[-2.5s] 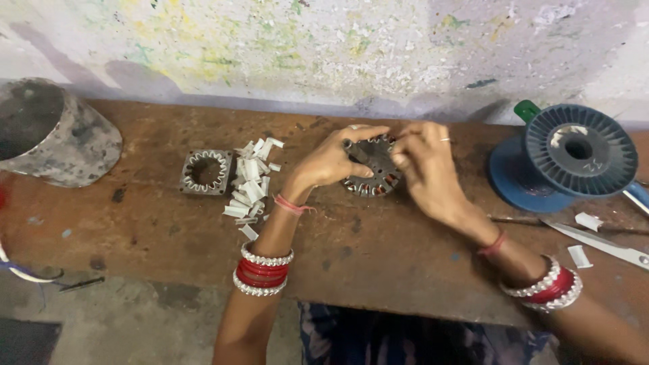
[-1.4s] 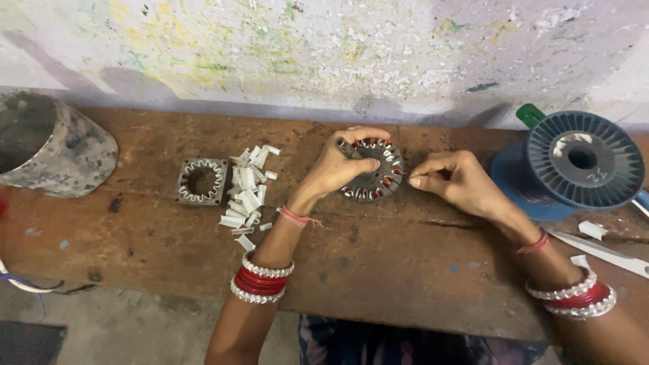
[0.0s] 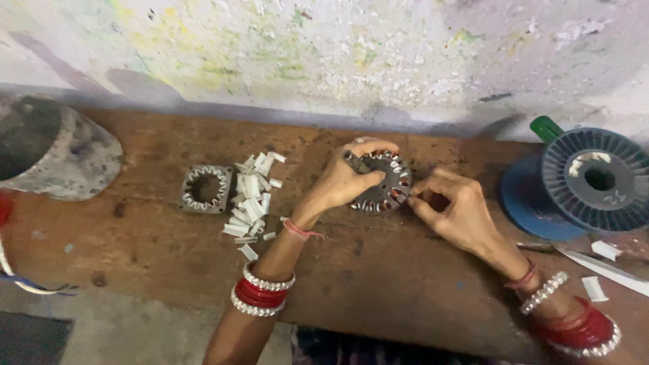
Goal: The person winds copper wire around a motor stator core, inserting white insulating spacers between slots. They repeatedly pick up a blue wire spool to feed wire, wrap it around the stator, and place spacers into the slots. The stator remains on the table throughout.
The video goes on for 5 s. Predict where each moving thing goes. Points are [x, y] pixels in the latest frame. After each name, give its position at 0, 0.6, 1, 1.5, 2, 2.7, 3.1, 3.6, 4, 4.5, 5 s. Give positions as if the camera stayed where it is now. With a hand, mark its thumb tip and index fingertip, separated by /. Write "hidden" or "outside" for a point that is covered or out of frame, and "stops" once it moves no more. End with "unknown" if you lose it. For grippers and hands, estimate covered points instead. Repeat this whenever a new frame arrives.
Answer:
round stator core with copper windings: [379, 181] [381, 180] [379, 180] [359, 172] [364, 178] stops
thin copper wire: [408, 197] [420, 171] [425, 159] [424, 148] [473, 143] [459, 146] [435, 174] [455, 192] [424, 177] [445, 180] [451, 196]
left hand: [380, 176]/[394, 151] [389, 174]/[396, 148] [386, 174]/[397, 150] [368, 144]/[369, 132] [430, 195]/[447, 153] [427, 193]/[439, 159] [435, 193]/[441, 174] [437, 230]/[439, 228] [444, 203]/[431, 143] [435, 192]/[445, 195] [438, 195]/[447, 202]
right hand: [415, 198]/[416, 190] [430, 173]/[431, 174] [437, 162]/[444, 164] [453, 152]/[452, 158] [489, 142]/[483, 147] [472, 148]/[468, 148] [442, 167]/[441, 164] [470, 150]/[470, 148] [433, 175]/[435, 168] [467, 170]/[464, 163] [556, 230]/[581, 152]

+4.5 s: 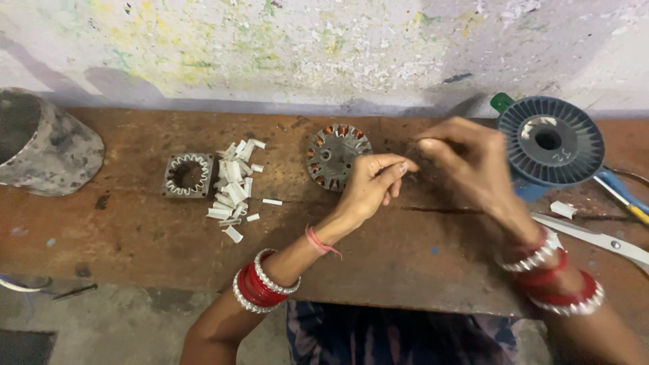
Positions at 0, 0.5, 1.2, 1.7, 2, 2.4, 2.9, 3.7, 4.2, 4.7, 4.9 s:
thin copper wire: [412, 154] [419, 170] [416, 171] [423, 151] [428, 149] [428, 148] [420, 153] [422, 155] [427, 151] stops
left hand: [404, 167]/[414, 170] [408, 171]/[417, 177] [408, 170]/[416, 174] [407, 162]/[416, 159] [421, 148]/[427, 151] [421, 144]/[425, 145] [418, 146]/[422, 145] [417, 153]/[416, 148] [416, 152]/[420, 149] [411, 154]/[409, 140] [417, 157]/[419, 149]
right hand: [429, 142]/[426, 136] [513, 194]/[528, 121] [413, 140]/[424, 102] [443, 121]/[436, 123] [434, 150]/[433, 139] [434, 153]/[433, 146] [421, 159]/[430, 156] [425, 160]/[432, 135] [437, 149]/[441, 147] stops

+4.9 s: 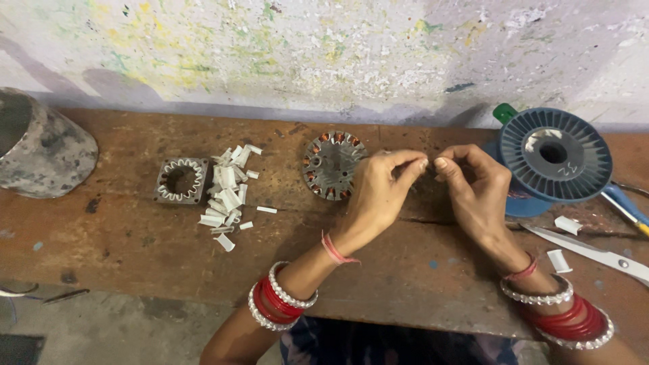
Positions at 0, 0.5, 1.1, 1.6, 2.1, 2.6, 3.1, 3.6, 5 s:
thin copper wire: [431, 162] [428, 164] [424, 167] [433, 168] [425, 164] [434, 170] [428, 167] [421, 167] [421, 171]
left hand: [421, 166]/[422, 157] [417, 166]/[419, 162] [416, 159]/[418, 163] [424, 173]/[428, 173] [417, 164]/[421, 165] [422, 179]/[427, 173] [416, 166]/[417, 163] [414, 159]/[418, 158] [416, 165]/[419, 162]
right hand: [439, 159]/[443, 158] [443, 161]/[445, 155] [442, 170]/[448, 169] [439, 161]/[452, 155] [433, 167]/[435, 149] [443, 161]/[445, 153] [446, 170]/[451, 174] [431, 173]/[436, 155] [430, 170]/[432, 155]

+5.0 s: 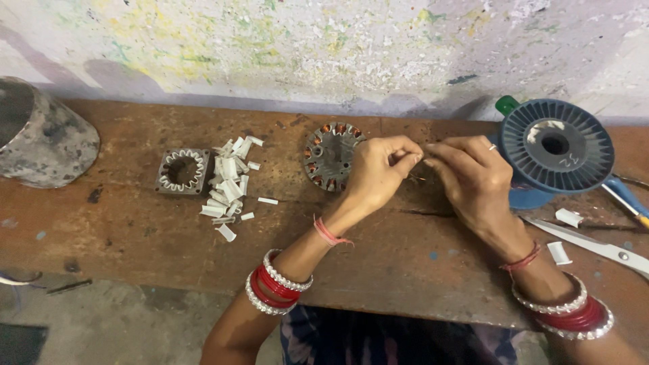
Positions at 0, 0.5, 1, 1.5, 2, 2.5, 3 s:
right hand: [431, 161]/[433, 146] [446, 152]/[441, 145] [432, 162]/[435, 154] stops

